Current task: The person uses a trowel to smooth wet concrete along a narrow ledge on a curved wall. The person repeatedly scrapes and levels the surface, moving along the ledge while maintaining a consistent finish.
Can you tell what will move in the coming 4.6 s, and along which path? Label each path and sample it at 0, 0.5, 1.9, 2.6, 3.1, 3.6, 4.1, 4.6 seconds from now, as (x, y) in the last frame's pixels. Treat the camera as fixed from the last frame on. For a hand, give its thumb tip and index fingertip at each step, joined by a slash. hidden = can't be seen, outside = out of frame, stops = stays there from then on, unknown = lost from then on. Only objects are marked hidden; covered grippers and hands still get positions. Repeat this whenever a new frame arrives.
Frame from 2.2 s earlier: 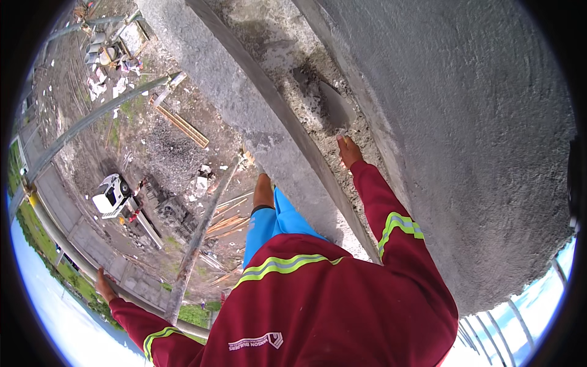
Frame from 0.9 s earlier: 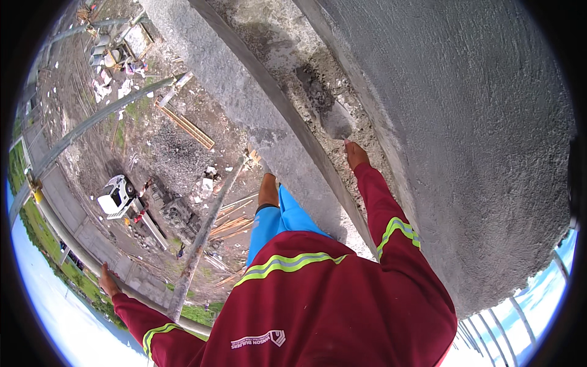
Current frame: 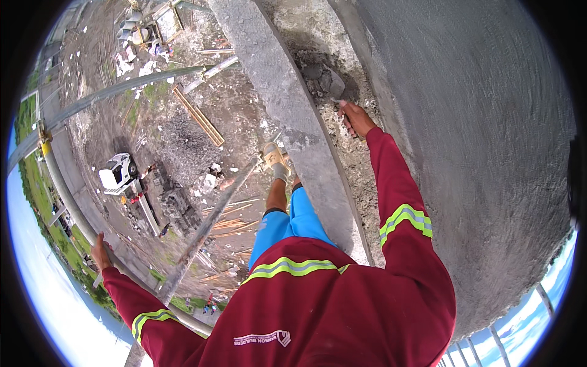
pointed steel trowel with yellow and black handle: (334, 89) (274, 106) (345, 89) (361, 154) (378, 163) (362, 137) (344, 126) (368, 109)
right hand: (344, 102)/(341, 116) (284, 150)/(288, 135) (350, 111)/(345, 118) (367, 174)/(365, 185) (383, 181)/(381, 190) (370, 164)/(370, 171) (347, 147)/(348, 152) (367, 136)/(366, 143)

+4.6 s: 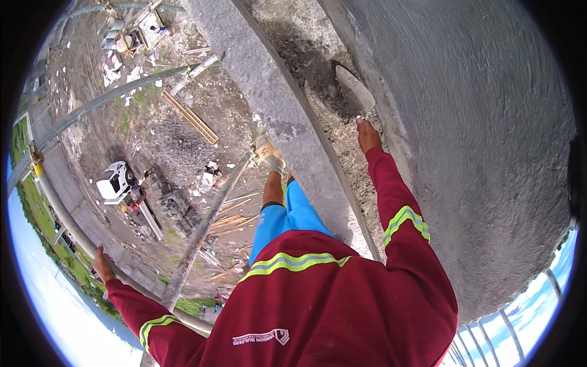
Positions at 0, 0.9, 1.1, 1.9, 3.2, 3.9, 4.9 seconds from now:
pointed steel trowel with yellow and black handle: (357, 94) (327, 92) (328, 87) (382, 118) (343, 119) (370, 133) (361, 94)
right hand: (358, 122)/(358, 129) (336, 107)/(341, 122) (355, 114)/(346, 132) (370, 135)/(380, 129) (348, 140)/(355, 139) (360, 152)/(366, 154) (357, 121)/(364, 121)

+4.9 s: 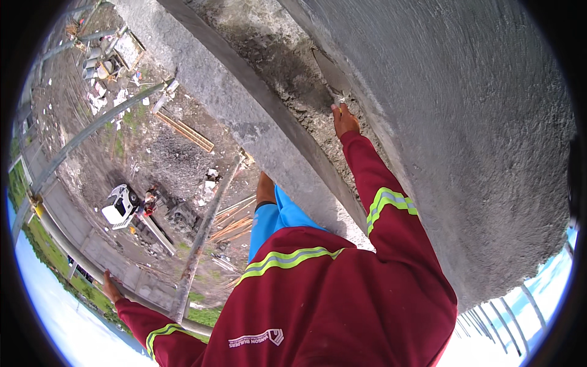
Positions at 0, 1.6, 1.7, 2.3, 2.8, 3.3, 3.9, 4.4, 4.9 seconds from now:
pointed steel trowel with yellow and black handle: (333, 78) (327, 134) (327, 133) (311, 104) (307, 100) (164, 147) (333, 72) (319, 97) (328, 95)
right hand: (333, 107)/(342, 105) (334, 157)/(338, 160) (332, 156)/(337, 159) (321, 124)/(326, 133) (332, 121)/(331, 140) (207, 170)/(215, 151) (330, 94)/(338, 94) (327, 127)/(321, 135) (332, 112)/(327, 125)

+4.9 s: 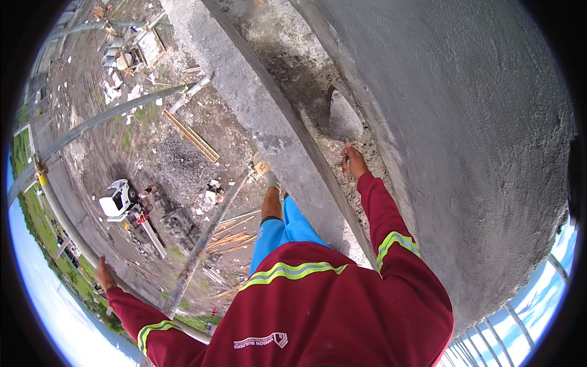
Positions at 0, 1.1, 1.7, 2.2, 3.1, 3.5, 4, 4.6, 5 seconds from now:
pointed steel trowel with yellow and black handle: (344, 120) (339, 133) (343, 113) (340, 124) (344, 112) (334, 112) (330, 91) (321, 73) (335, 144)
right hand: (346, 137)/(340, 148) (345, 151)/(342, 158) (348, 133)/(344, 144) (349, 139)/(343, 148) (346, 130)/(343, 142) (342, 137)/(350, 136) (333, 114)/(339, 114) (326, 98)/(333, 97) (343, 168)/(338, 173)

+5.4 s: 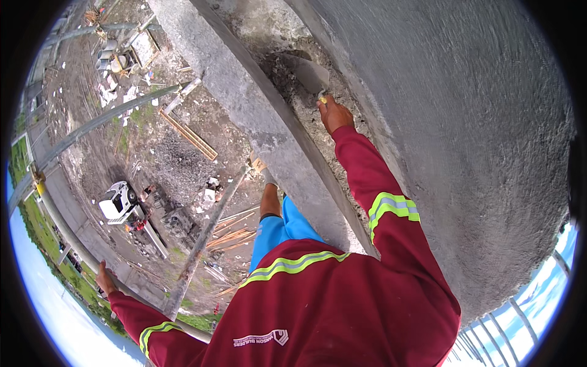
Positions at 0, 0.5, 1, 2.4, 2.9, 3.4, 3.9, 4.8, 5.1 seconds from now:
pointed steel trowel with yellow and black handle: (311, 75) (316, 67) (317, 86) (365, 183) (365, 182) (351, 152) (361, 153) (358, 146) (364, 167)
right hand: (321, 106)/(329, 102) (319, 87)/(315, 97) (322, 96)/(320, 108) (373, 207)/(369, 216) (373, 203)/(369, 213) (360, 184)/(360, 189) (363, 178)/(362, 185) (360, 167)/(360, 176) (370, 193)/(373, 198)

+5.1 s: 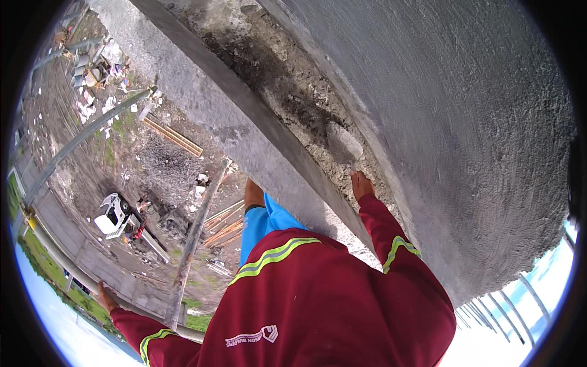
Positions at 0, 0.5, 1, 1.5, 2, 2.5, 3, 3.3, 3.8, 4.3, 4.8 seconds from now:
pointed steel trowel with yellow and black handle: (344, 146) (332, 133) (295, 78) (329, 127) (335, 156) (330, 140) (285, 97) (358, 172) (323, 121) (324, 136) (269, 74)
right hand: (353, 173)/(357, 177) (341, 162)/(346, 166) (306, 109)/(315, 109) (336, 151)/(333, 165) (341, 171)/(341, 183) (336, 161)/(338, 169) (300, 127)/(304, 131) (362, 192)/(359, 201) (332, 152)/(336, 155) (328, 158)/(333, 163) (283, 100)/(293, 97)

